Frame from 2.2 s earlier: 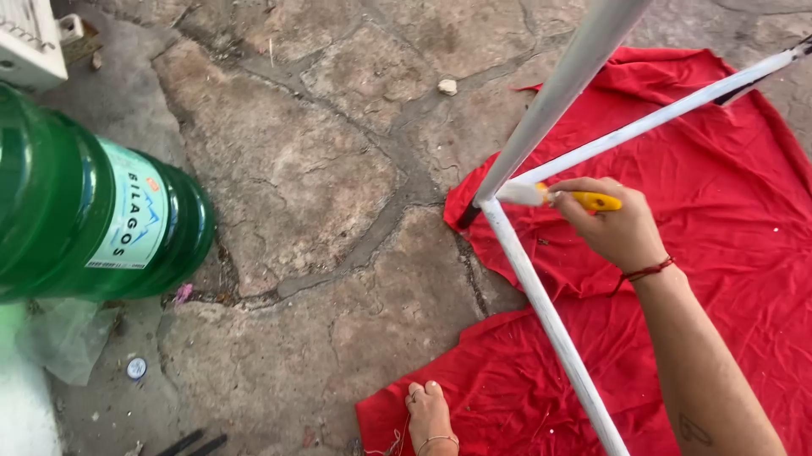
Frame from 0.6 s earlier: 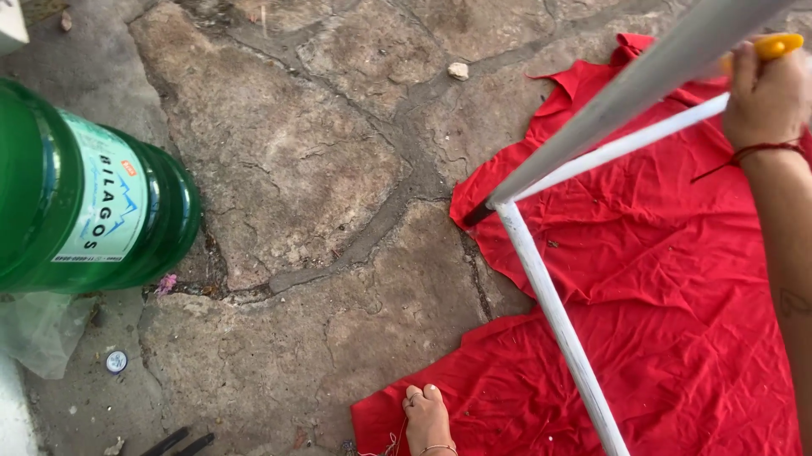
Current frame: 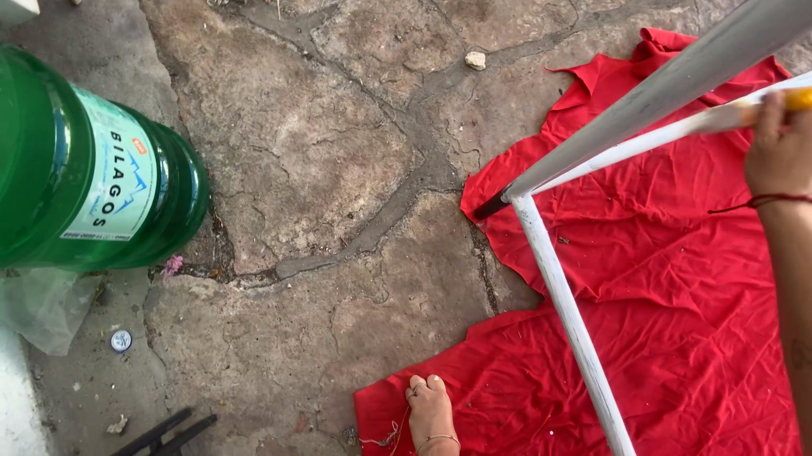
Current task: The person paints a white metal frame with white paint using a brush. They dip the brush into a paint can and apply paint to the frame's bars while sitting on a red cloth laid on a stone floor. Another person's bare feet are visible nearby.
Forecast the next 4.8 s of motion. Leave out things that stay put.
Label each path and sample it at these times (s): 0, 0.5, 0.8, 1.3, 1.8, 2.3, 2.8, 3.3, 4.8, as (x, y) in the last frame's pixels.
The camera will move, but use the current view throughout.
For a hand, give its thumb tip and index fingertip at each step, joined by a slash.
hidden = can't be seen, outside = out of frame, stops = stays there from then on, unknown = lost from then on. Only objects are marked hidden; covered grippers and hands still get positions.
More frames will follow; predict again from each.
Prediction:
yellow-handled paintbrush: (759, 109) (650, 251) (502, 268) (458, 268) (489, 255) (489, 263) (487, 264) (501, 259) hidden
left hand: (425, 395)/(434, 390) (433, 392)/(440, 388) (435, 392)/(442, 387) (435, 392)/(441, 387) (437, 390)/(441, 384) (435, 393)/(442, 389) (437, 388)/(443, 386) (437, 387)/(442, 389) (463, 436)/(439, 384)
right hand: (776, 91)/(767, 124) (672, 272)/(668, 254) (496, 296)/(501, 265) (465, 295)/(462, 270) (486, 284)/(497, 257) (479, 292)/(493, 262) (484, 294)/(496, 265) (500, 280)/(515, 255) unknown

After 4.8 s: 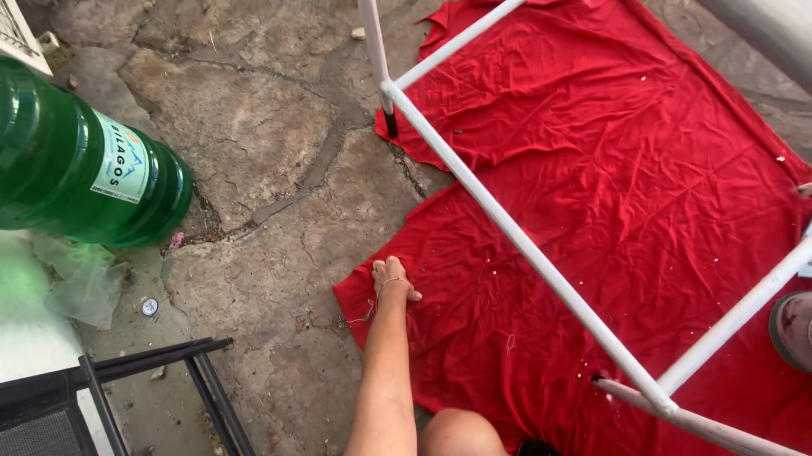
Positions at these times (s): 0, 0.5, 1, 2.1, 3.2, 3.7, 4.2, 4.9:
yellow-handled paintbrush: hidden hidden hidden outside outside outside (564, 356) (555, 337)
left hand: (419, 297)/(393, 267) (426, 306)/(406, 278) (438, 337)/(415, 283) (430, 343)/(416, 283) (433, 344)/(415, 283) (434, 343)/(415, 283) (413, 317)/(417, 281) (396, 320)/(404, 280)

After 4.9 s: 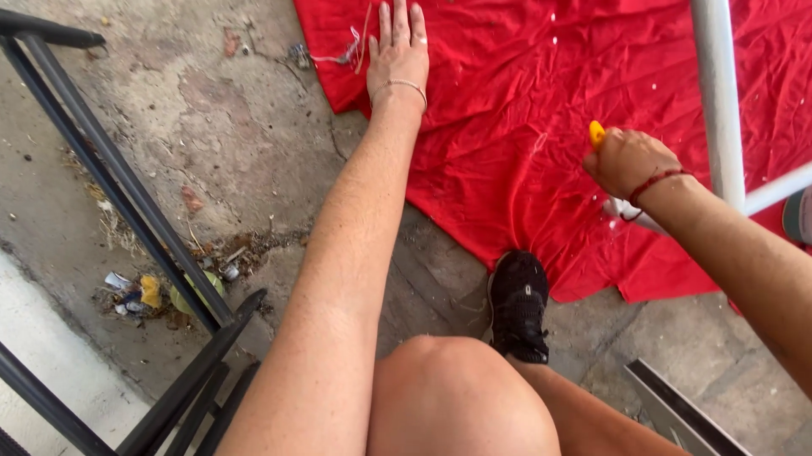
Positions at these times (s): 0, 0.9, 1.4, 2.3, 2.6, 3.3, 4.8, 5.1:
yellow-handled paintbrush: (599, 142) (656, 258) (638, 221) (637, 204) (633, 190) outside outside outside
left hand: (387, 75)/(414, 8) (409, 101)/(414, 7) (413, 107)/(415, 9) (409, 105)/(412, 8) stops
right hand: (585, 160)/(609, 161) (630, 267)/(639, 264) (620, 224)/(628, 228) (604, 199)/(618, 206) (616, 189)/(623, 199) outside outside outside

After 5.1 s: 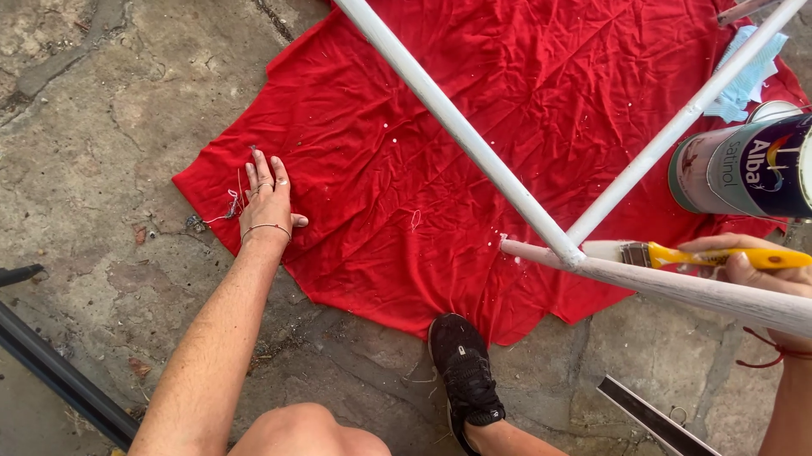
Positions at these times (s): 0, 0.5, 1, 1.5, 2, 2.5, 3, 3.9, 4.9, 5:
yellow-handled paintbrush: (679, 256) (681, 215) (794, 102) (652, 357) (627, 375) (516, 301) (508, 315) (501, 312) (704, 348) (721, 351)
right hand: (719, 255)/(683, 248) (708, 223)/(686, 207) (797, 136)/(792, 116) (668, 357)/(656, 347) (624, 399)/(620, 391) (512, 311)/(511, 309) (511, 329)/(504, 321) (508, 339)/(502, 327) (642, 332)/(647, 332) (699, 368)/(709, 378)

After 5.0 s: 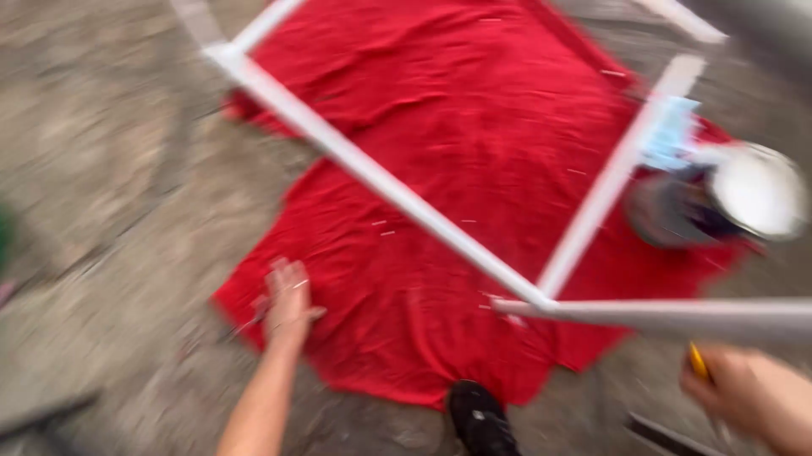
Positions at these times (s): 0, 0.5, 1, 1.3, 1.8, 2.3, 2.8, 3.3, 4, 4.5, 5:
yellow-handled paintbrush: (698, 361) (739, 325) (777, 291) (799, 272) (770, 255) (779, 257) (591, 390) (324, 216) (241, 104) (255, 123) (244, 110)
left hand: (322, 314)/(298, 266) (313, 317)/(286, 272) (314, 318)/(286, 271) (315, 317)/(287, 270) (314, 318)/(286, 271) (318, 319)/(289, 272) (320, 318)/(290, 274) (336, 324)/(271, 270) (307, 324)/(263, 260) stops
right hand: (685, 381)/(698, 389) (763, 251)/(747, 253) (785, 267)/(780, 261) outside/(801, 250) (795, 278)/(792, 275) (798, 307)/(778, 257) (611, 402)/(596, 396) (365, 223)/(341, 215) (261, 119)/(260, 109) (265, 129)/(265, 125) (262, 116)/(259, 109)

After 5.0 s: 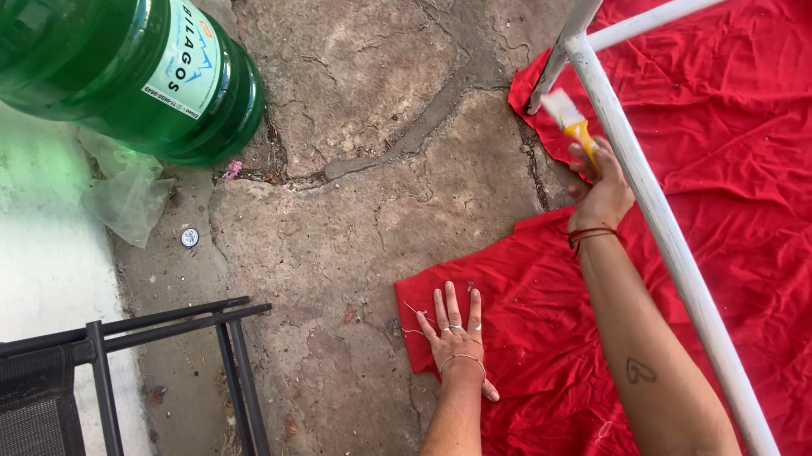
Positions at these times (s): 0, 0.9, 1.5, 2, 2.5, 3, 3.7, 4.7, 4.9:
yellow-handled paintbrush: (577, 130) (552, 196) (613, 408) outside outside outside outside outside outside
left hand: (493, 404)/(475, 292) (486, 400)/(475, 292) (494, 408)/(473, 295) (509, 438)/(507, 415) outside outside (488, 450)/(482, 453) (410, 429)/(414, 379) (497, 443)/(482, 413)
right hand: (598, 151)/(594, 137) (578, 233)/(573, 208) (674, 448)/(636, 410) outside outside outside outside outside outside

